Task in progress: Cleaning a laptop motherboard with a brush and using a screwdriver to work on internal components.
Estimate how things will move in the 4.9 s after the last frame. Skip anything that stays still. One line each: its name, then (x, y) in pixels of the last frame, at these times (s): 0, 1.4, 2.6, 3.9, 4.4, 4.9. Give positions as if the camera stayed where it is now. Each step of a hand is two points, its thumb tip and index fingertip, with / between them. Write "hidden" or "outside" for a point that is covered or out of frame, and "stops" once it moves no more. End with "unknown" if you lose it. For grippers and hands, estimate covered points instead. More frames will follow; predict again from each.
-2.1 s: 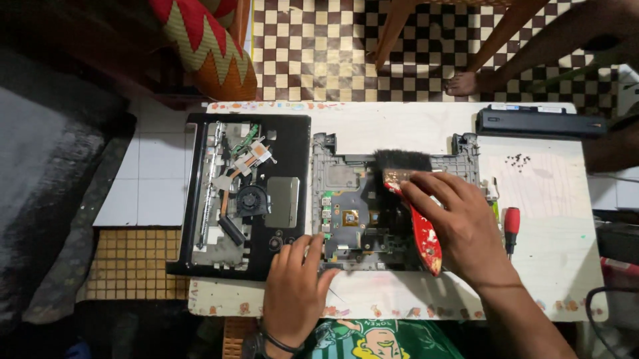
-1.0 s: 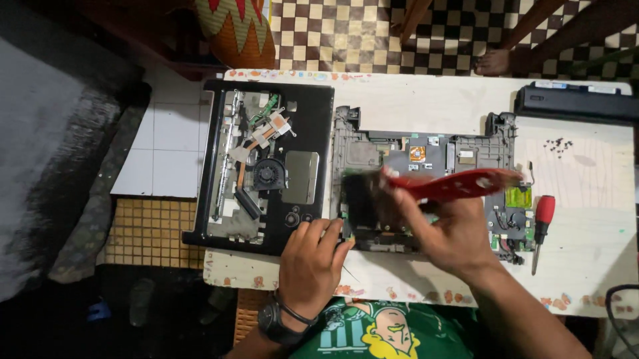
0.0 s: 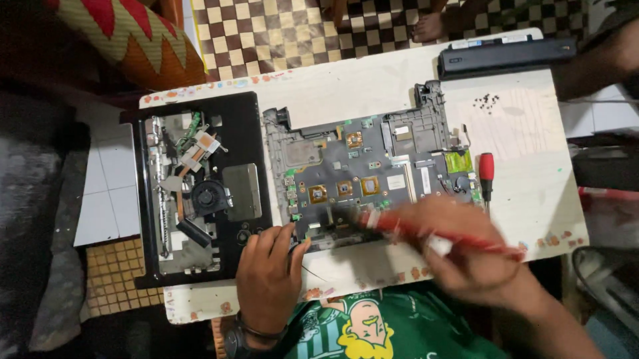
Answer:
red-handled paintbrush: (414, 228) (552, 176) (464, 210) (541, 189) (526, 206) (522, 206)
left hand: (308, 242)/(293, 224) (300, 244)/(290, 226) (323, 230)/(330, 202) stops
right hand: (418, 241)/(383, 221) (523, 177)/(517, 167) (460, 223)/(452, 191) (533, 191)/(545, 172) (520, 217)/(513, 193) (518, 231)/(503, 208)

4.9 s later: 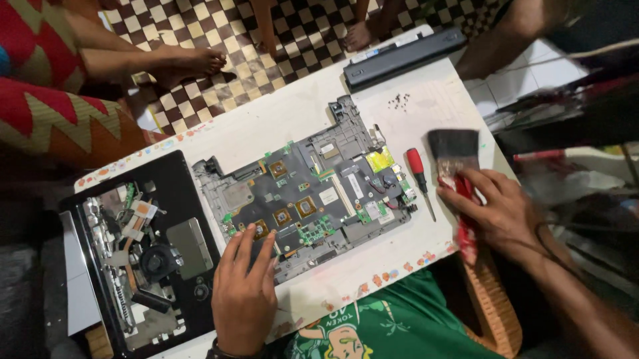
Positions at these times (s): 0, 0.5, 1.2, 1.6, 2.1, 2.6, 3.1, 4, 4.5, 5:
right hand: (465, 210)/(444, 192) (442, 203)/(444, 188) (387, 201)/(392, 201) stops

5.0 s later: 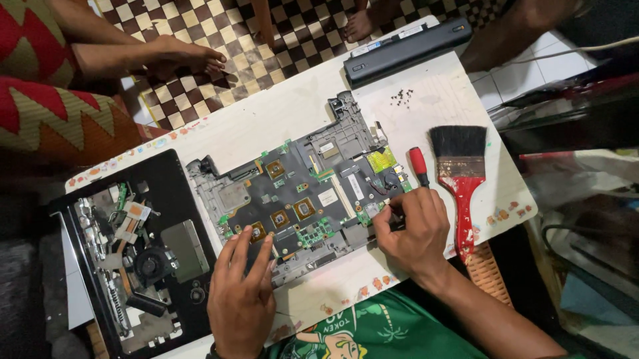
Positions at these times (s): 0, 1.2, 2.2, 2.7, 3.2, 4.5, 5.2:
red-handled paintbrush: (461, 183) (461, 183) (461, 183) (461, 183) (461, 182) (370, 278) (384, 259)
small red-black cable with white connector: (395, 213) (406, 210) (387, 234) (348, 265) (302, 254) (287, 263) (273, 259)
left hand: (269, 265)/(269, 236) (269, 265)/(269, 237) (311, 277)/(299, 245) (360, 275)/(359, 257) (312, 253)/(320, 248) (299, 251)/(297, 242) (287, 251)/(284, 240)
right hand: (390, 206)/(397, 208) (412, 210)/(412, 213) (384, 242)/(386, 233) (369, 279)/(358, 257) (443, 211)/(464, 178) (402, 304)/(375, 274) (394, 281)/(385, 248)

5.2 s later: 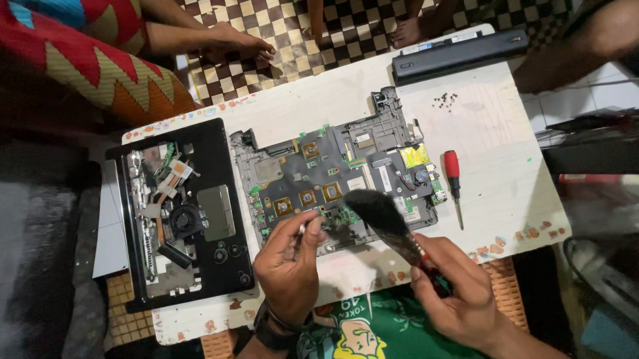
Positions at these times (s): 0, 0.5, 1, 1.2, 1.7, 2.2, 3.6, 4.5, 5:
red-handled paintbrush: (409, 247) (401, 227) (403, 219) (380, 245) (371, 254) (404, 218) (373, 239) (375, 224) (386, 214)
small red-black cable with white connector: (303, 229) (327, 222) (326, 226) (324, 225) (320, 223) (315, 221) (308, 226) (315, 239) (161, 239)
left hand: (317, 224)/(315, 213) (321, 228)/(324, 214) (321, 236)/(325, 220) (317, 240)/(322, 218) (323, 236)/(318, 217) (313, 230)/(319, 222) (309, 239)/(317, 224) (313, 246)/(309, 236) (171, 245)/(159, 237)
right hand: (416, 270)/(412, 237) (430, 270)/(416, 230) (431, 259)/(408, 221) (413, 272)/(384, 242) (406, 279)/(374, 254) (426, 247)/(410, 219) (414, 265)/(381, 236) (415, 252)/(392, 232) (404, 241)/(391, 207)

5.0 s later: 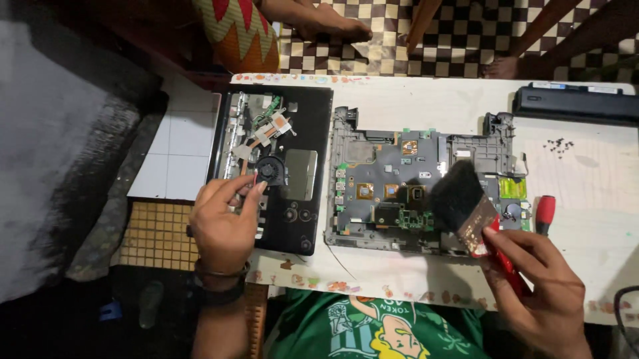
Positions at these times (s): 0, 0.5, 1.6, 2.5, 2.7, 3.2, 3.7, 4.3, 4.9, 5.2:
red-handled paintbrush: (484, 231) (469, 232) (516, 251) (551, 215) (549, 204) (589, 264) (602, 250) (622, 268) (634, 276) (631, 267)
small red-black cable with white connector: (255, 179) (264, 170) (275, 168) stops
left hand: (262, 188)/(253, 177) (278, 176)/(265, 168) (377, 222)/(366, 198) (378, 228)/(375, 199) (373, 226)/(375, 199) (368, 224)/(375, 198) (369, 224)/(376, 200) (364, 223)/(370, 198) stops
right hand: (489, 264)/(491, 227) (475, 263)/(474, 231) (515, 293)/(507, 250) (552, 228)/(575, 201) (539, 211)/(547, 188) (580, 255)/(563, 243) (598, 238)/(589, 233) (612, 254)/(603, 260) (622, 261)/(615, 272) (618, 255)/(613, 268)

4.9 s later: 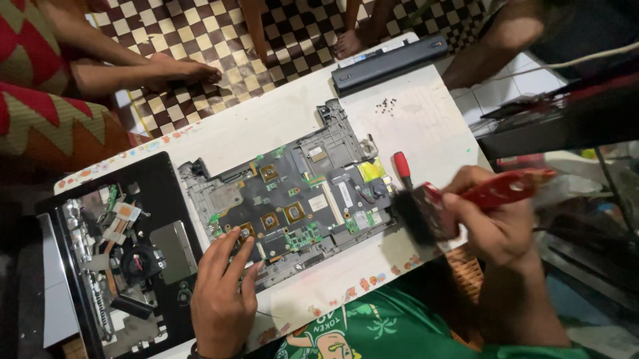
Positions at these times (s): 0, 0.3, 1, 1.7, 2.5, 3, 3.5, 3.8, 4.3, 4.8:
red-handled paintbrush: (459, 203) (456, 196) (355, 183) (303, 263) (304, 224) (290, 288) (274, 259) (256, 295) (289, 285) (319, 216)
left hand: (255, 265)/(252, 238) (254, 265)/(251, 238) (257, 262)/(253, 241) (238, 274)/(250, 239) (255, 265)/(242, 239) (235, 287)/(210, 250) (248, 286)/(217, 276) (242, 293)/(225, 288) (251, 281)/(219, 256) (254, 279)/(222, 252)
right hand: (447, 195)/(448, 206) (444, 190)/(447, 202) (356, 191)/(344, 171) (315, 270)/(294, 264) (311, 242)/(290, 221) (303, 298)/(277, 283) (284, 261)/(252, 250) (271, 313)/(251, 290) (306, 291)/(279, 279) (334, 228)/(305, 207)

